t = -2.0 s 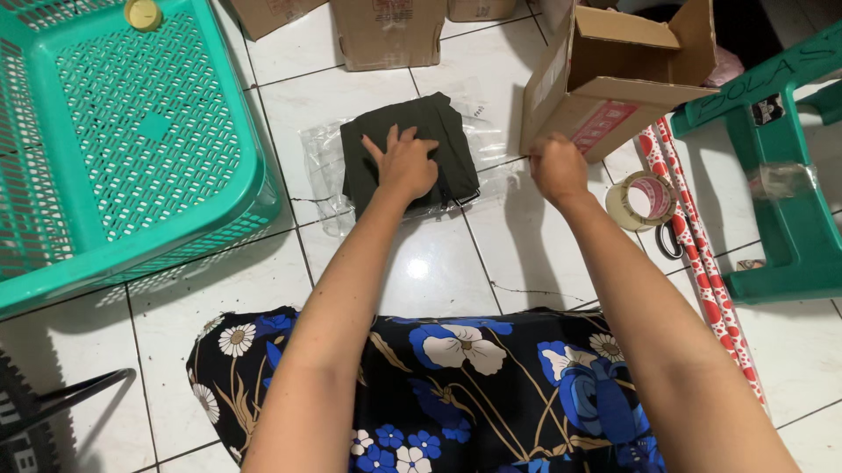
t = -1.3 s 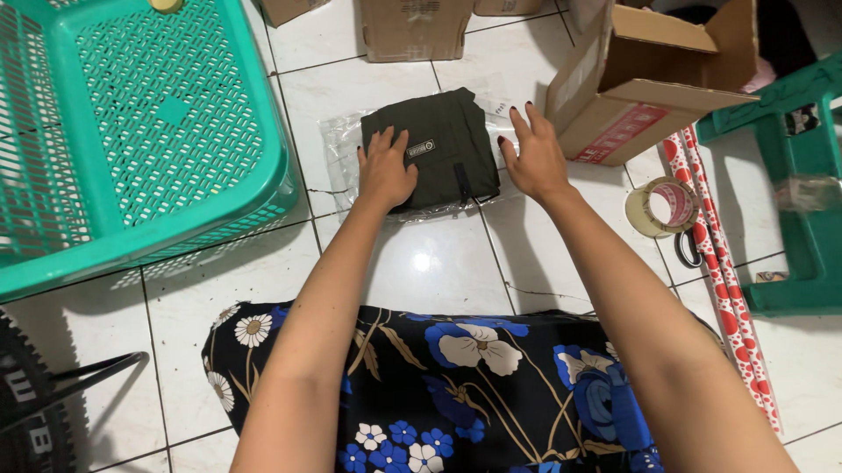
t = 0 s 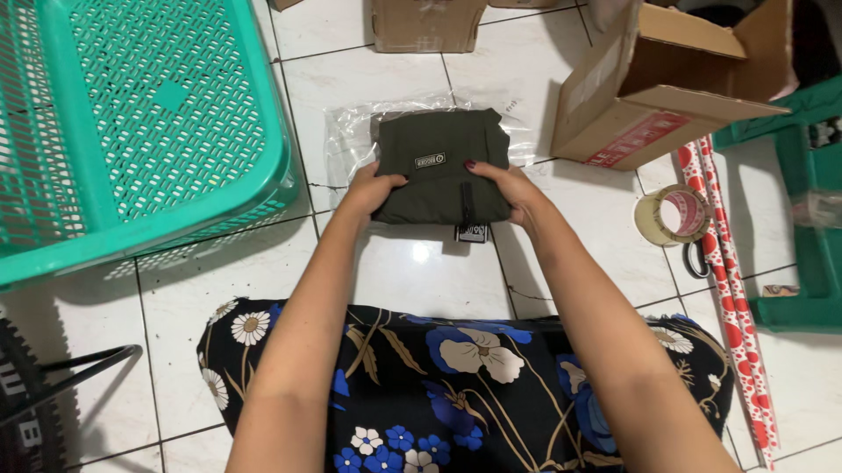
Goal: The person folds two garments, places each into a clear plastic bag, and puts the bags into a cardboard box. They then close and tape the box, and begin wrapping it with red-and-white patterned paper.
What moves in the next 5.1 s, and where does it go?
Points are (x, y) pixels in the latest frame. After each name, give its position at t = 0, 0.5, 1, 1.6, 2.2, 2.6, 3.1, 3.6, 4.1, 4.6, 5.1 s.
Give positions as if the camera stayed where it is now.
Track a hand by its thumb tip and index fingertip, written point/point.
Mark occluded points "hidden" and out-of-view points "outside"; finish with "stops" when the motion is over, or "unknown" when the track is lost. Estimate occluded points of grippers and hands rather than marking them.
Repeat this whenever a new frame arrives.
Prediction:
dark green folded garment: (441, 167) (485, 181) (571, 201) (586, 196) (537, 212) (506, 211) (528, 184) (520, 173) (531, 154) (480, 140) (455, 200)
clear plastic bag: (428, 142) (428, 142) (426, 151) (418, 142) (401, 131) (399, 125) (398, 119) (390, 119) (407, 101) (438, 65) (426, 108)
left hand: (403, 178)/(395, 167) (445, 185)/(442, 154) (493, 163)/(462, 151) (481, 187)/(456, 160) (452, 165)/(453, 159) (463, 178)/(464, 164) (442, 180)/(451, 157) (463, 160)/(466, 136) (476, 169)/(481, 147) (404, 117)/(433, 89) (438, 210)/(402, 194)
right hand: (472, 165)/(466, 164) (525, 198)/(510, 190) (618, 227)/(600, 216) (633, 225)/(613, 207) (588, 229)/(572, 220) (551, 219)/(535, 213) (572, 202)/(558, 193) (542, 207)/(537, 177) (545, 188)/(539, 166) (511, 191)/(530, 175) (476, 271)/(471, 233)

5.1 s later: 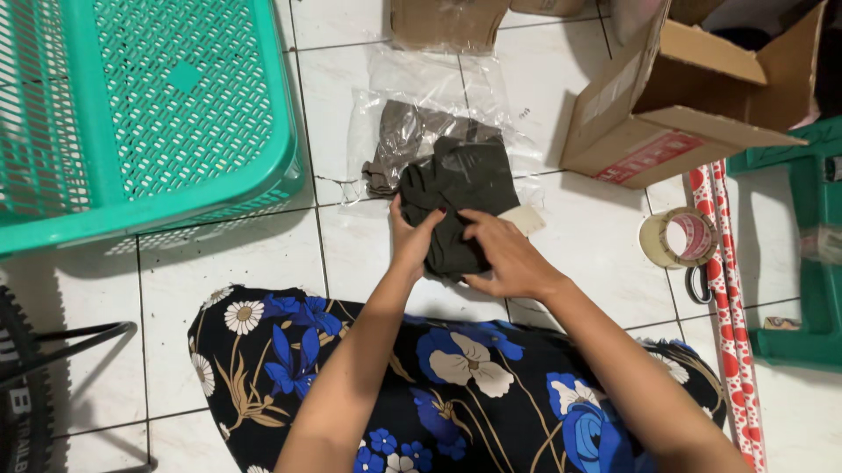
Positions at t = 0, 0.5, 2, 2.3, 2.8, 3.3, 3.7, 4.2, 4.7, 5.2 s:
dark green folded garment: (458, 204) (457, 211) (458, 210) (449, 201) (467, 181) (472, 159) (472, 133) (501, 139) (527, 144) (553, 147)
clear plastic bag: (437, 108) (436, 103) (439, 106) (439, 106) (439, 106) (405, 110) (450, 93) (509, 165) (533, 165) (563, 169)
left hand: (440, 212)/(405, 192) (440, 215)/(406, 193) (442, 224)/(431, 207) (439, 223)/(410, 203) (472, 220)/(456, 230) (470, 181)/(479, 157) (504, 215)/(520, 197) (511, 264)/(495, 197) (475, 203)/(464, 173) (427, 189)/(423, 195)
right hand: (473, 278)/(471, 239) (448, 165)/(437, 143) (484, 230)/(515, 206) (441, 284)/(458, 208) (470, 242)/(482, 195) (478, 221)/(488, 174) (481, 203)/(496, 157) (513, 190)/(518, 153) (558, 186)/(550, 178) (583, 190)/(571, 178)

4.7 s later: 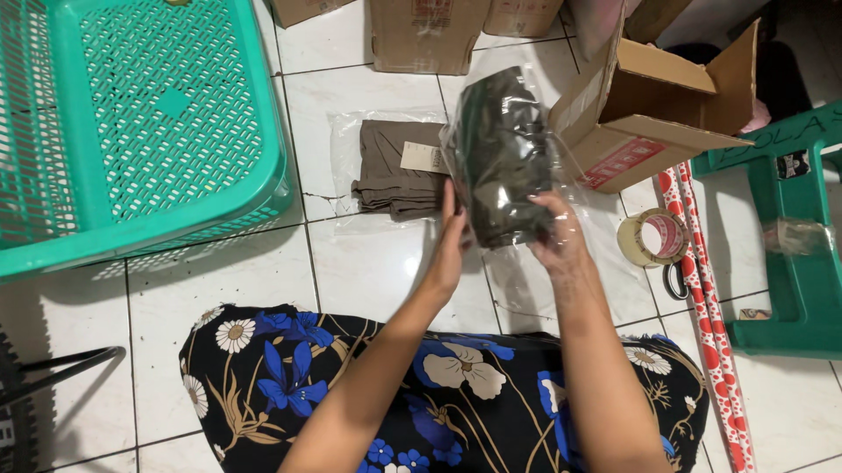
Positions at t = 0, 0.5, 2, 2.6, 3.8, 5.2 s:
dark green folded garment: (505, 158) (530, 159) (455, 195) (523, 183) (504, 176) (464, 143)
brown folded garment with tag: (403, 167) (403, 167) (403, 167) (403, 167) (373, 133) (351, 166)
clear plastic bag: (513, 177) (542, 180) (479, 255) (538, 216) (521, 212) (465, 184)
clear plastic bag: (392, 171) (392, 171) (392, 171) (392, 171) (364, 135) (355, 175)
left hand: (459, 215)/(448, 188) (414, 205)/(410, 211) (436, 195)/(456, 170) (505, 222)/(431, 191) (395, 197)/(396, 161) (462, 303)/(467, 285)
right hand: (537, 196)/(529, 189) (561, 199)/(549, 188) (441, 224)/(457, 167) (560, 200)/(533, 180) (540, 201)/(521, 179) (455, 238)/(456, 206)

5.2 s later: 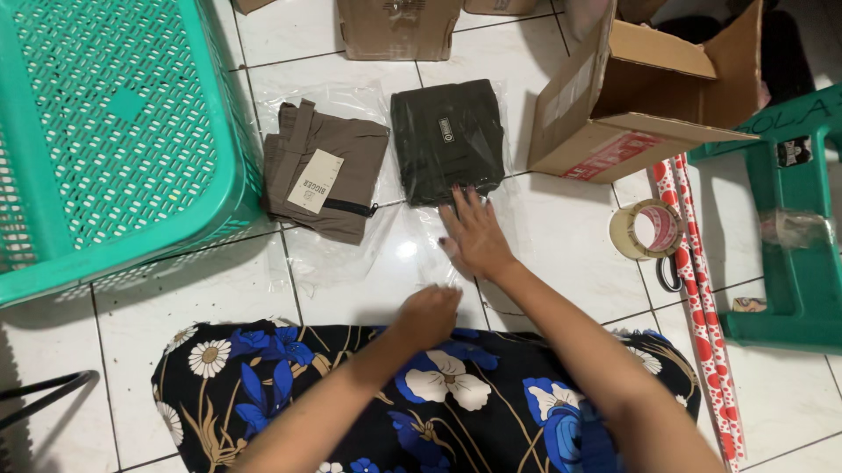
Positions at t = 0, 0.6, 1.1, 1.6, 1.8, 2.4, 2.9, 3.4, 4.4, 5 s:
dark green folded garment: (447, 141) (447, 138) (476, 171) (473, 184) (473, 195) (470, 196) (471, 187) (479, 192) (555, 226) (555, 226)
brown folded garment with tag: (325, 171) (325, 171) (325, 171) (325, 171) (325, 171) (325, 171) (325, 171) (325, 171) (324, 161) (355, 162)
clear plastic bag: (450, 184) (452, 180) (475, 202) (473, 208) (474, 203) (471, 201) (473, 190) (479, 191) (559, 232) (559, 232)
left hand: (450, 309)/(455, 291) (393, 231)/(418, 207) (397, 259)/(407, 254) (430, 265)/(438, 249) (422, 223)/(428, 237) (415, 208)/(422, 235) (457, 228)/(460, 213) (480, 219)/(442, 182) (317, 191)/(314, 206) (367, 212)/(358, 197)
right hand: (442, 241)/(441, 206) (536, 213)/(527, 202) (549, 253)/(541, 243) (536, 257)/(520, 247) (539, 219)/(525, 237) (541, 208)/(559, 208) (463, 225)/(457, 210) (471, 225)/(484, 179) (354, 191)/(367, 168) (377, 158)/(385, 165)

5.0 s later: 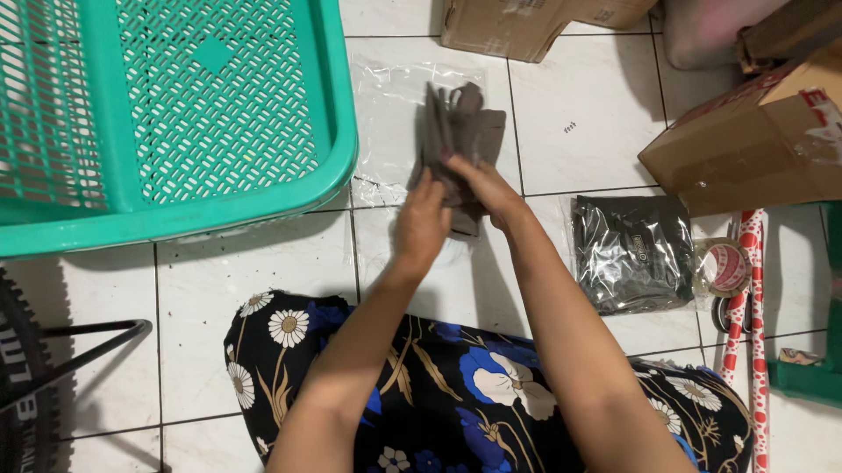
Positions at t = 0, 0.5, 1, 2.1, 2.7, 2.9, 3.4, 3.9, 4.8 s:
brown folded garment with tag: (459, 158) (567, 155) (592, 174) (523, 149) (549, 143) (558, 139) (626, 149) (629, 250) (600, 248)
clear plastic bag: (405, 147) (419, 151) (422, 144) (511, 178) (511, 178) (511, 178) (557, 167) (572, 168) (539, 178)
left hand: (445, 209)/(439, 192) (410, 249)/(413, 229) (425, 227)/(427, 224) (457, 285)/(485, 274) (432, 190)/(429, 189) (382, 232)/(381, 223) (524, 246)/(512, 233) (516, 212)/(517, 207) (478, 201)/(480, 198)
right hand: (464, 154)/(463, 161) (555, 178)/(560, 177) (579, 200)/(582, 192) (519, 204)/(537, 166) (533, 193)/(558, 167) (539, 192)/(566, 165) (600, 198)/(637, 162) (642, 295)/(642, 240) (615, 259)/(595, 249)

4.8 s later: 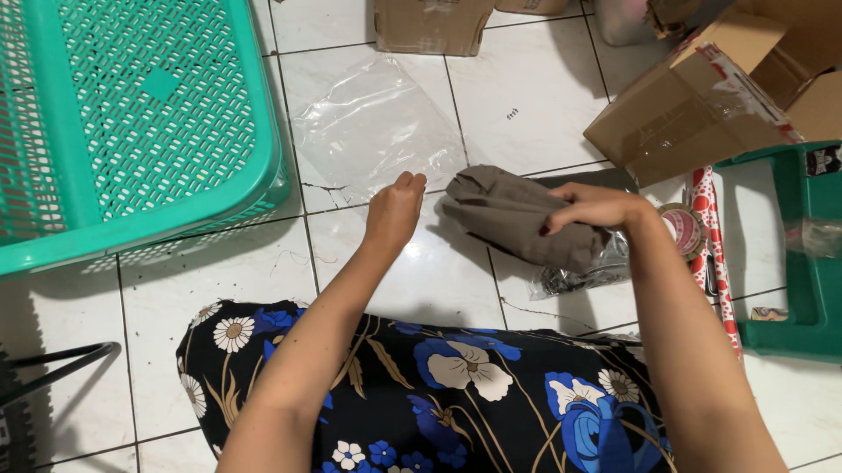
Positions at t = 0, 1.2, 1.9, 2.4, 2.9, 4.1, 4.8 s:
brown folded garment with tag: (522, 218) (512, 213) (462, 195) (429, 151) (413, 155) (404, 146) (404, 140)
clear plastic bag: (379, 142) (369, 143) (362, 143) (381, 134) (365, 160) (349, 168) (370, 159)
left hand: (417, 190)/(418, 187) (435, 180)/(435, 176) (460, 181)/(462, 178) (482, 208)/(494, 195) (459, 235)/(460, 222) (382, 265)/(386, 259) (379, 230)/(400, 213)
right hand: (550, 231)/(536, 224) (542, 232)/(529, 219) (465, 228)/(480, 210) (442, 189)/(454, 164) (425, 171)/(446, 132) (476, 265)/(468, 260) (491, 206)/(486, 201)

